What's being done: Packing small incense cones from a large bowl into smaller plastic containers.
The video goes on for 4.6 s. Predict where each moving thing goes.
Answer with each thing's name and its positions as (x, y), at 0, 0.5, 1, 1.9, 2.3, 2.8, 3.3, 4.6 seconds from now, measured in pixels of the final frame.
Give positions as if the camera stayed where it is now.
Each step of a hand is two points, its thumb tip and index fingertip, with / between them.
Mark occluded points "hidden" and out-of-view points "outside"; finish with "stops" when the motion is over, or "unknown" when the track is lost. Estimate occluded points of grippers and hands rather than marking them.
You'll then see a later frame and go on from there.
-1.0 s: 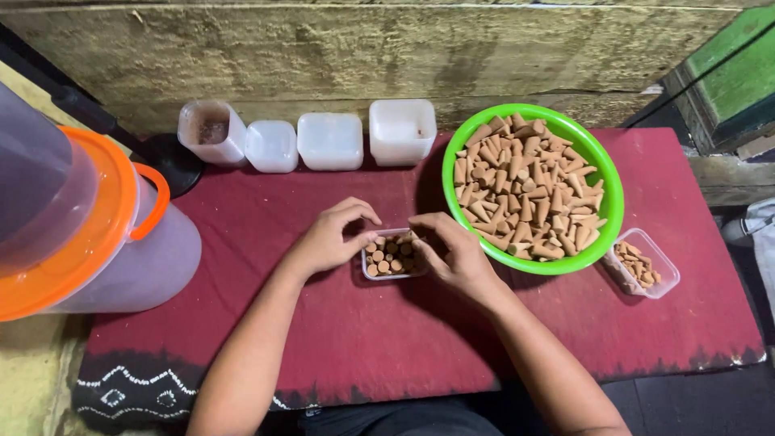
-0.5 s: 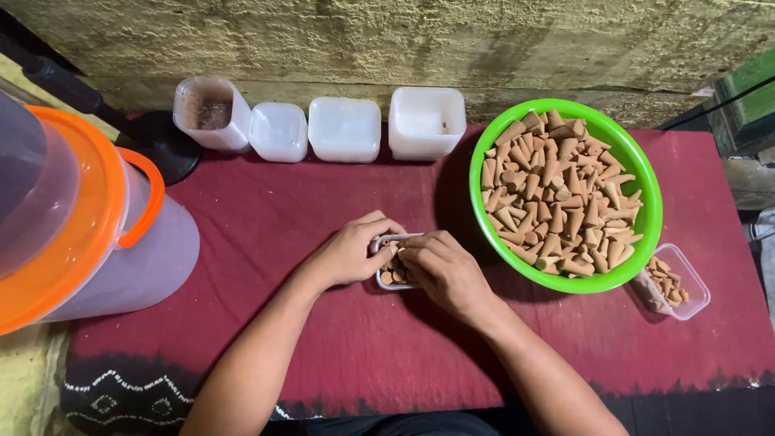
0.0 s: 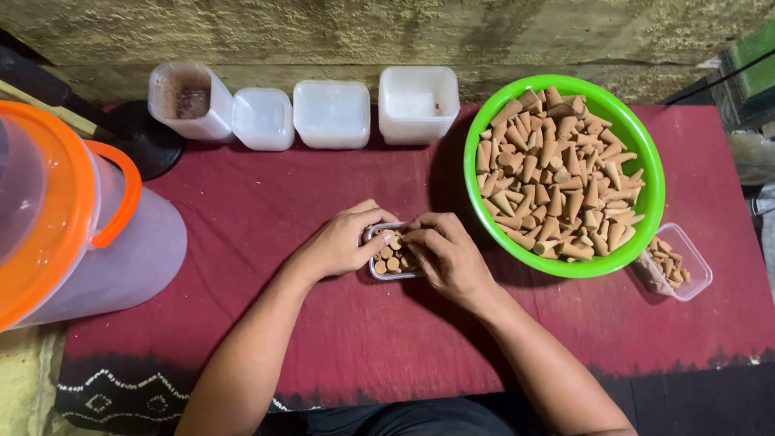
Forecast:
small brown incense cone: hidden hidden hidden hidden hidden hidden (551, 207) (411, 243)
left hand: (389, 241)/(399, 226) (385, 244)/(397, 228) (385, 244)/(400, 227) (375, 242)/(395, 219) (386, 245)/(399, 222) (380, 250)/(392, 238) (378, 229)/(377, 238) (391, 254)/(393, 236)
right hand: (409, 242)/(403, 237) (401, 245)/(396, 234) (402, 247)/(396, 242) (415, 243)/(403, 238) (414, 245)/(405, 236) (438, 233)/(423, 227) (554, 205)/(543, 198) (419, 252)/(413, 244)

